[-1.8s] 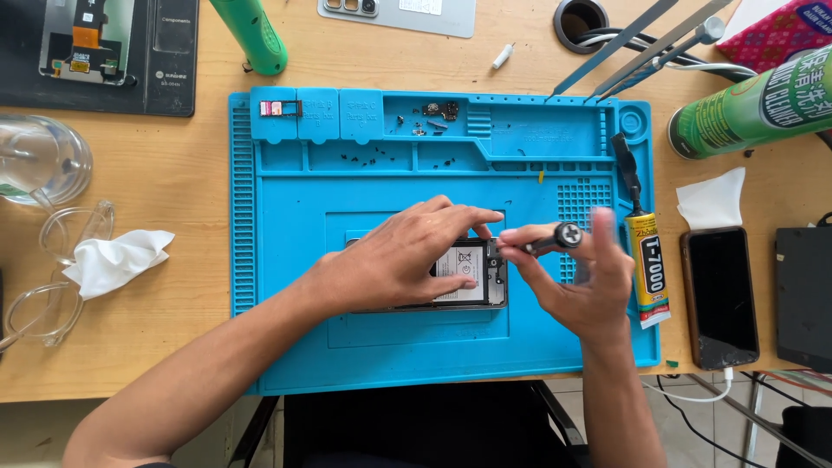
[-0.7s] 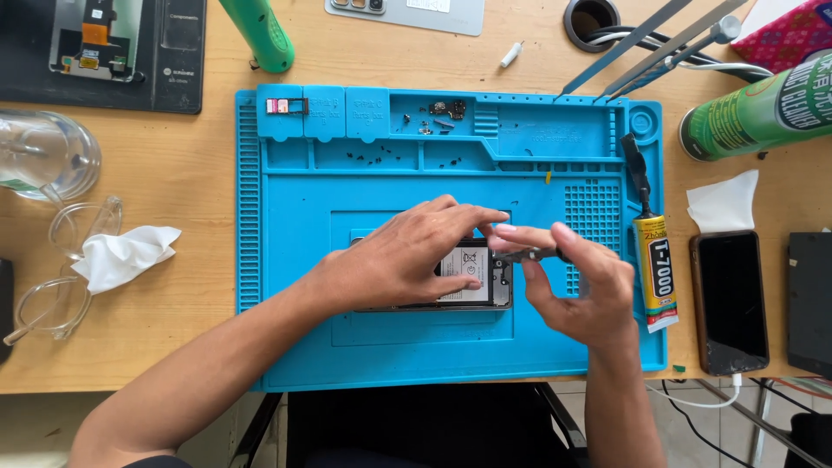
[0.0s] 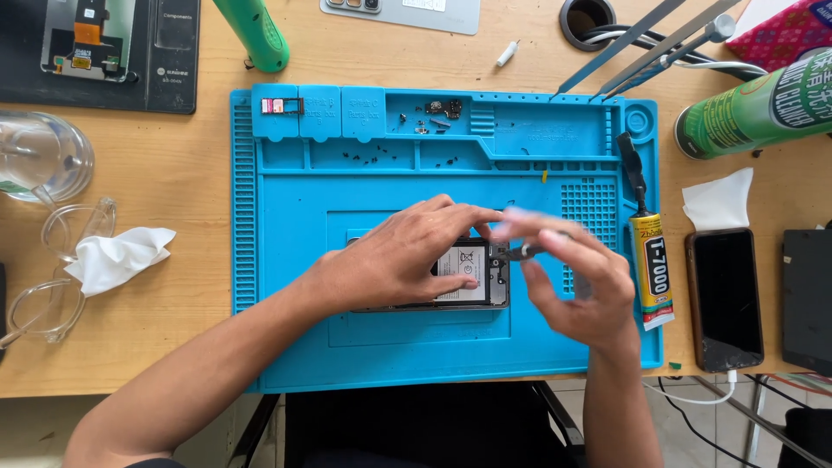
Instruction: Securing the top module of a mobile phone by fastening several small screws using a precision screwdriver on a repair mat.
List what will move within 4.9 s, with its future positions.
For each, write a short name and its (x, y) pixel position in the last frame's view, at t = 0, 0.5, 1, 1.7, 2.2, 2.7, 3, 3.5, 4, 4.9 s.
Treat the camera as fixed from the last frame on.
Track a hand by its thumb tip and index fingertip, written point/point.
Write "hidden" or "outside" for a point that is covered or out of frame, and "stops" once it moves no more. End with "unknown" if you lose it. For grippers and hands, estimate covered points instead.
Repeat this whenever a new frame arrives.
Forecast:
precision screwdriver with black cap: (530, 251) (546, 249) (553, 255) (536, 257) (537, 255) (576, 243) (558, 106) (471, 137) (587, 165) (541, 217)
left hand: (473, 286)/(498, 225) (472, 287)/(496, 225) (473, 287)/(497, 228) (475, 286)/(500, 225) (469, 285)/(487, 256) (470, 286)/(485, 259) (474, 253)/(480, 239) (425, 152)/(428, 140) (442, 189)/(456, 183) (464, 248)/(474, 230)
right hand: (515, 261)/(535, 234) (512, 260)/(559, 214) (506, 261)/(581, 215) (496, 271)/(552, 198) (498, 256)/(503, 249) (526, 249)/(533, 239) (544, 117)/(529, 138) (467, 162)/(477, 162) (516, 190)/(554, 195) (501, 251)/(525, 245)

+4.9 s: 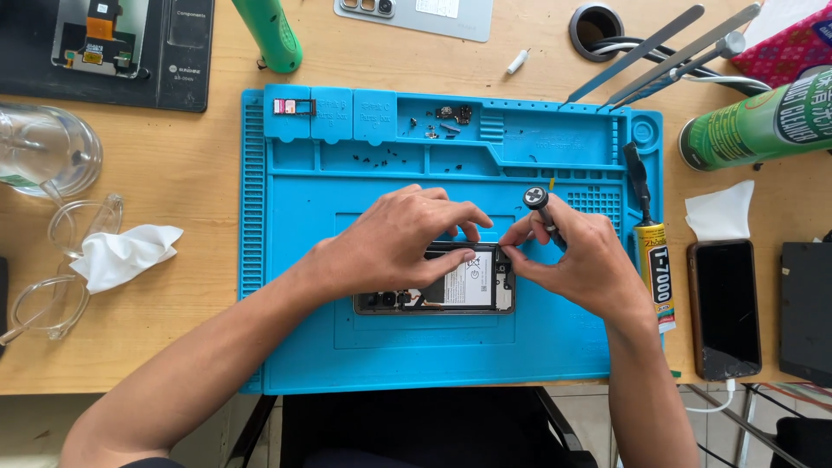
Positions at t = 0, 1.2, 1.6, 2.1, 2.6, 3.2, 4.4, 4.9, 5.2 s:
precision screwdriver with black cap: (550, 224) (552, 220) (554, 219) (549, 224) (655, 178) (558, 205) (529, 214) (540, 207) (542, 203)
left hand: (473, 252)/(484, 235) (476, 251)/(482, 236) (485, 252)/(496, 231) (482, 248)/(496, 230) (500, 244)/(512, 227) (515, 240)/(521, 236) (509, 249)/(510, 243) (512, 251)/(526, 224) (511, 251)/(527, 224)
right hand: (509, 256)/(534, 251) (516, 251)/(548, 256) (526, 255)/(570, 248) (522, 252)/(563, 249) (655, 204)/(624, 216) (537, 220)/(565, 225) (521, 231)/(526, 217) (525, 228)/(530, 214) (526, 225)/(533, 214)

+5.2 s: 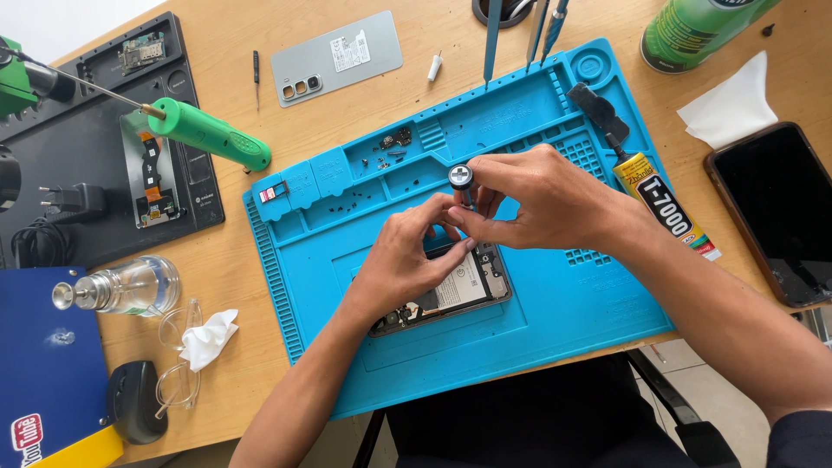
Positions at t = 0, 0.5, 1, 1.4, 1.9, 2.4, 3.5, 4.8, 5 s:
precision screwdriver with black cap: (467, 195) (468, 193) (472, 192) (471, 192) (472, 201) (470, 205) (462, 225) (472, 224) (463, 221)
left hand: (471, 245)/(473, 216) (472, 244)/(472, 221) (476, 250)/(473, 219) (472, 246)/(473, 215) (474, 246)/(473, 216) (469, 248)/(473, 226) (472, 240)/(458, 208) (480, 243)/(460, 189) (471, 240)/(458, 188)
right hand: (462, 220)/(462, 208) (463, 217)/(460, 204) (463, 215)/(460, 202) (464, 215)/(460, 199) (468, 225)/(461, 212) (468, 229)/(464, 218) (472, 239)/(420, 206) (448, 250)/(427, 190) (473, 247)/(436, 195)

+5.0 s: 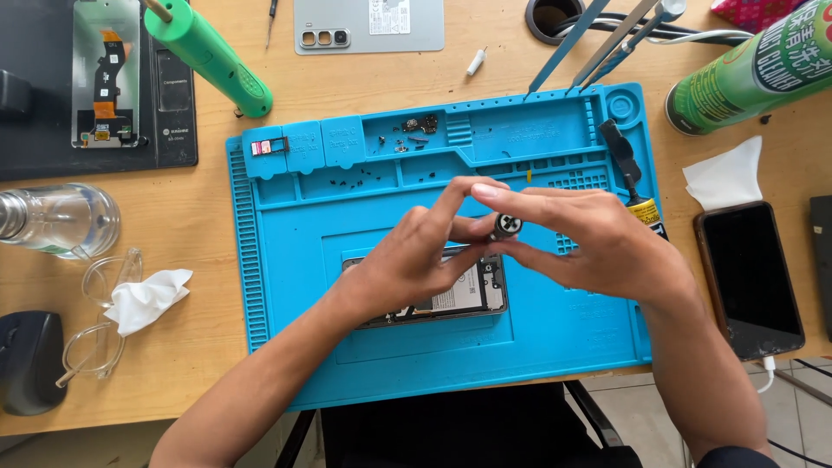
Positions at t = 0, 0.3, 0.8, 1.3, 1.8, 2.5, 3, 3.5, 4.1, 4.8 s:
precision screwdriver with black cap: (502, 230) (512, 235) (516, 242) (558, 178) (516, 158) (532, 149) stops
left hand: (499, 250)/(500, 194) (506, 257)/(497, 193) (495, 253)/(495, 194) (445, 282)/(443, 248) (462, 259)/(450, 249) (449, 241)/(443, 237) (443, 189)/(449, 163) (426, 179)/(438, 156) (441, 190)/(446, 152) (438, 184)/(448, 161)
right hand: (497, 258)/(489, 197) (481, 257)/(479, 189) (489, 263)/(481, 189) (499, 205)/(504, 178) (477, 172)/(478, 148) (490, 160)/(495, 140) (496, 158)/(496, 143) (500, 154)/(503, 137) (501, 156)/(504, 138) (497, 159)/(499, 143)

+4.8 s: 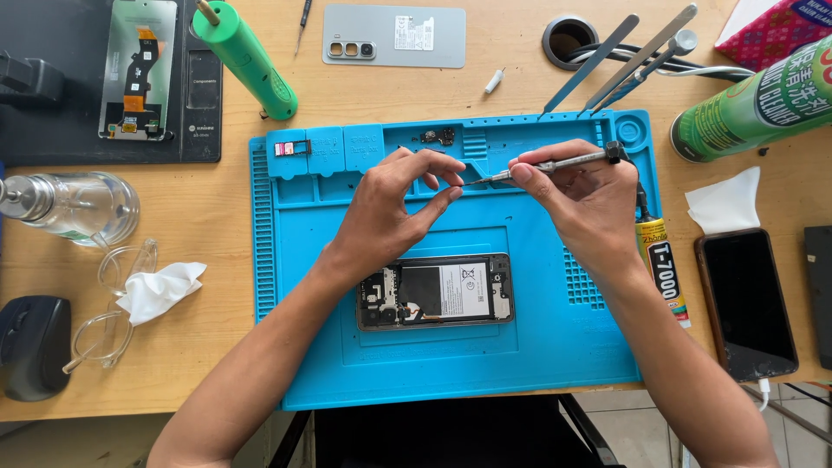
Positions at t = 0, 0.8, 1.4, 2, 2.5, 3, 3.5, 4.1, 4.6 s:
precision screwdriver with black cap: (549, 166) (532, 200) (548, 245) (543, 232) (538, 234) (537, 242) stops
tiny black screw: (463, 185) (484, 228) (512, 277) (509, 257) hidden hidden hidden hidden hidden
left hand: (456, 192)/(467, 170) (484, 233)/(494, 200) (471, 281)/(530, 229) (479, 263)/(513, 203) (472, 262)/(514, 204) stops
right hand: (515, 171)/(517, 156) (504, 224)/(578, 156) (531, 267)/(574, 216) (523, 254)/(568, 208) (520, 251)/(564, 197) (515, 251)/(551, 213) (515, 251)/(527, 241) (523, 251)/(554, 200) (517, 256)/(573, 203)

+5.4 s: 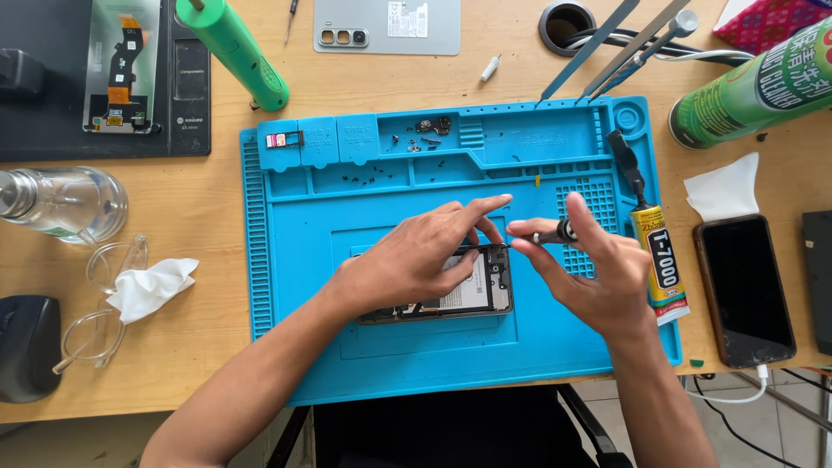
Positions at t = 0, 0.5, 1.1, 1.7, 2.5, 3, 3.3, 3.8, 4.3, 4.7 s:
precision screwdriver with black cap: (545, 237) (539, 245) (537, 233) (535, 232) (654, 190) (523, 154) (455, 168) (424, 161) (545, 161) (545, 165)
left hand: (470, 254)/(512, 200) (470, 255)/(512, 203) (469, 254)/(511, 203) (468, 253)/(509, 203) (477, 246)/(506, 205) (388, 183)/(432, 124) (398, 176)/(430, 127) (392, 178)/(421, 123) (473, 211)/(484, 190) (469, 205)/(478, 202)
right hand: (523, 244)/(567, 191) (515, 248)/(549, 213) (515, 249)/(543, 193) (520, 249)/(537, 201) (615, 195)/(701, 112) (489, 169)/(509, 183) (450, 172)/(465, 182) (445, 176)/(443, 175) (492, 191)/(532, 185) (484, 199)/(528, 195)

